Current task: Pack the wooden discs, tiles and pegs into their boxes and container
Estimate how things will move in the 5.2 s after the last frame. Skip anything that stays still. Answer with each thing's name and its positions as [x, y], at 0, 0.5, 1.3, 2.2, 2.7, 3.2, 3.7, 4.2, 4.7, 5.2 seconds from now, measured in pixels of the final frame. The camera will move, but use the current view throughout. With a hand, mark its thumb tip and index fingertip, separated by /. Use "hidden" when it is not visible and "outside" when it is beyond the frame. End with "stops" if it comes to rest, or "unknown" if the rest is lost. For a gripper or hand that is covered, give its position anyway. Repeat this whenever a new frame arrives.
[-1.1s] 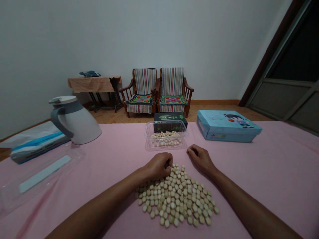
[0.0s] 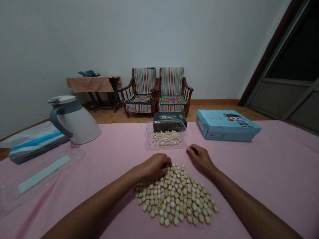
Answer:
left hand: [165, 171]/[171, 170] [159, 135]/[162, 130] [171, 170]/[177, 171] [152, 166]/[154, 163] [151, 167]/[158, 164] [142, 160]/[151, 163] [143, 159]/[151, 163] [141, 158]/[149, 161] [124, 153]/[131, 151] [127, 154]/[135, 152]
right hand: [189, 149]/[189, 153] [189, 149]/[189, 154] [190, 150]/[189, 154] [187, 156]/[185, 156] [189, 165]/[183, 164] [181, 144]/[179, 145] [181, 160]/[178, 162] [179, 161]/[173, 163] [177, 166]/[172, 167] [177, 161]/[173, 163]

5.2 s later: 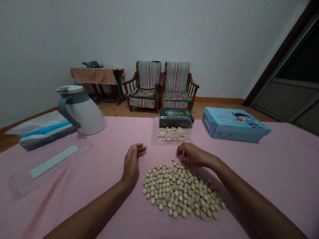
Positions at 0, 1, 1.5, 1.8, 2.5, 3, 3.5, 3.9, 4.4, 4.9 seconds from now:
left hand: [136, 147]/[142, 146] [139, 147]/[145, 148] [141, 147]/[146, 149] stops
right hand: [184, 157]/[180, 158] [176, 160]/[172, 159] [192, 160]/[187, 159] [193, 167]/[186, 165] [181, 160]/[179, 160] [180, 149]/[177, 149] [175, 165]/[171, 164] [182, 139]/[177, 137] [172, 166]/[168, 165] [181, 134]/[177, 129]

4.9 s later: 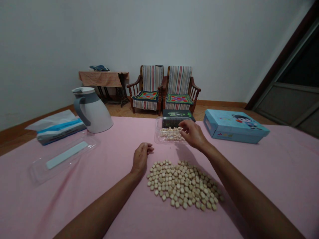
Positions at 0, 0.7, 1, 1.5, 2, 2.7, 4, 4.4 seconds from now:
right hand: [183, 132]/[179, 128] [185, 163]/[180, 162] [187, 151]/[184, 151] [185, 155]/[181, 156] [189, 142]/[185, 141] [182, 163]/[176, 164] [193, 162]/[190, 163] [192, 140]/[188, 140]

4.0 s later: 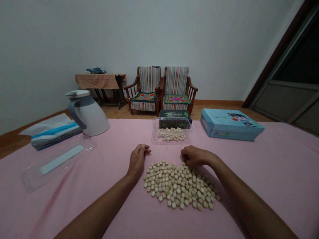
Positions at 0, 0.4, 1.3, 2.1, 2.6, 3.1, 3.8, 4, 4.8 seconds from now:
small round wooden disc: hidden hidden hidden hidden hidden [167, 162] [167, 161] [175, 139] hidden
right hand: [190, 162]/[187, 163] [188, 140]/[184, 140] [187, 137]/[183, 136] [184, 139]/[181, 136] [178, 165]/[171, 166] [182, 141]/[178, 141] [170, 161]/[167, 161] [178, 142]/[174, 138] [170, 162]/[165, 162]

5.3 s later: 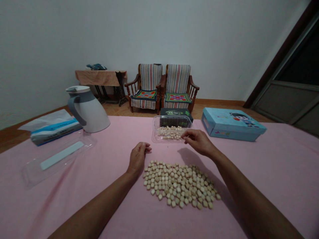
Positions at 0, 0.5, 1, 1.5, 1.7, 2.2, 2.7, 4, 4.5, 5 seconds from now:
right hand: [185, 138]/[182, 139] [197, 166]/[191, 166] [196, 137]/[193, 130] [202, 169]/[197, 169] [199, 164]/[196, 164] [194, 159]/[190, 160] [194, 167]/[190, 168] [190, 163]/[187, 165] [184, 155]/[180, 155] [183, 166]/[178, 166]

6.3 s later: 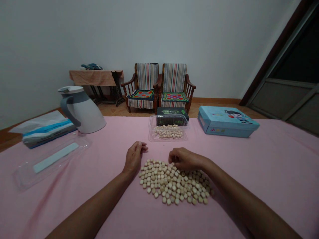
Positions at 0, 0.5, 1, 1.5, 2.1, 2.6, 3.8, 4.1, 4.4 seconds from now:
small round wooden disc: [173, 163] [164, 124] hidden hidden hidden hidden hidden hidden hidden
small round wooden disc: hidden [173, 157] [172, 154] [168, 125] hidden hidden hidden hidden hidden
small round wooden disc: hidden hidden hidden hidden hidden hidden [161, 164] [162, 162] [169, 122]
right hand: [177, 165]/[171, 165] [171, 125]/[167, 122] [175, 155]/[171, 155] [176, 125]/[173, 121] [181, 162]/[178, 162] [173, 143]/[169, 143] [165, 164]/[162, 163] [168, 163]/[164, 163] [176, 125]/[174, 121]

